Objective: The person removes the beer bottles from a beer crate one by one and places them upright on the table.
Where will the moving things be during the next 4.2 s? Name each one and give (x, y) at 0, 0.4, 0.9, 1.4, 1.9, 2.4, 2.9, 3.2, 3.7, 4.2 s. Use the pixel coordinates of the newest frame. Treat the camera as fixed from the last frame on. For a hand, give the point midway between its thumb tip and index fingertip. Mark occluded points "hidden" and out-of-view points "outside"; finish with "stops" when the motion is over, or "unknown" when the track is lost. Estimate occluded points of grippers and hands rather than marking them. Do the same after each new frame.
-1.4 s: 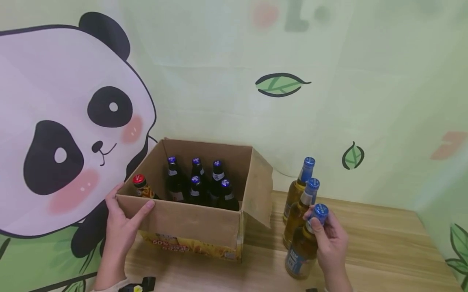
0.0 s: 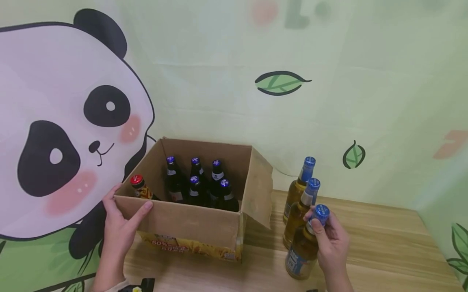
right hand: (304, 208) (304, 208) (304, 208) (303, 207) (300, 177) (181, 140) (132, 157) (138, 182) (141, 191) (142, 191)

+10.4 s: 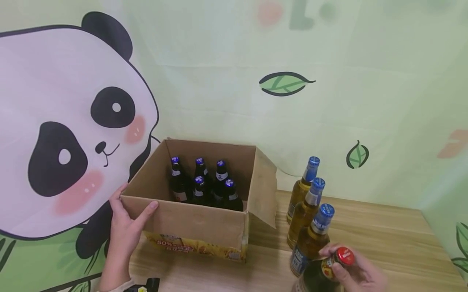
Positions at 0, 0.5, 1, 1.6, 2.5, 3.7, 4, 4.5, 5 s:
right hand: (318, 246) (318, 241) (320, 238) (320, 238) (319, 239) (324, 223) (318, 207) (253, 173) (215, 177)

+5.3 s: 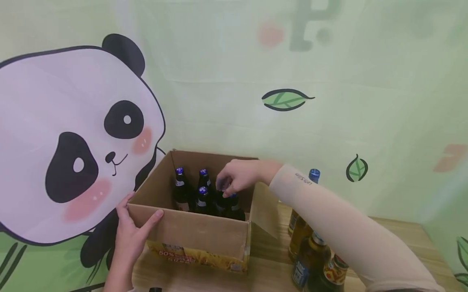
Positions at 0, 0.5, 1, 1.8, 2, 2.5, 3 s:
dark brown beer bottle with blue cap: (234, 211) (234, 210) (234, 211) (234, 211) (231, 210) (227, 200) (254, 147)
right hand: (220, 190) (221, 197) (225, 199) (228, 199) (225, 199) (222, 180) (257, 106)

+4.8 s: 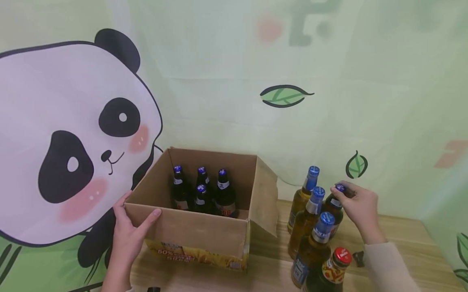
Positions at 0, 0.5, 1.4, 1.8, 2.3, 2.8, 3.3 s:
right hand: (323, 184) (321, 188) (320, 186) (321, 186) (325, 177) (313, 146) (233, 130)

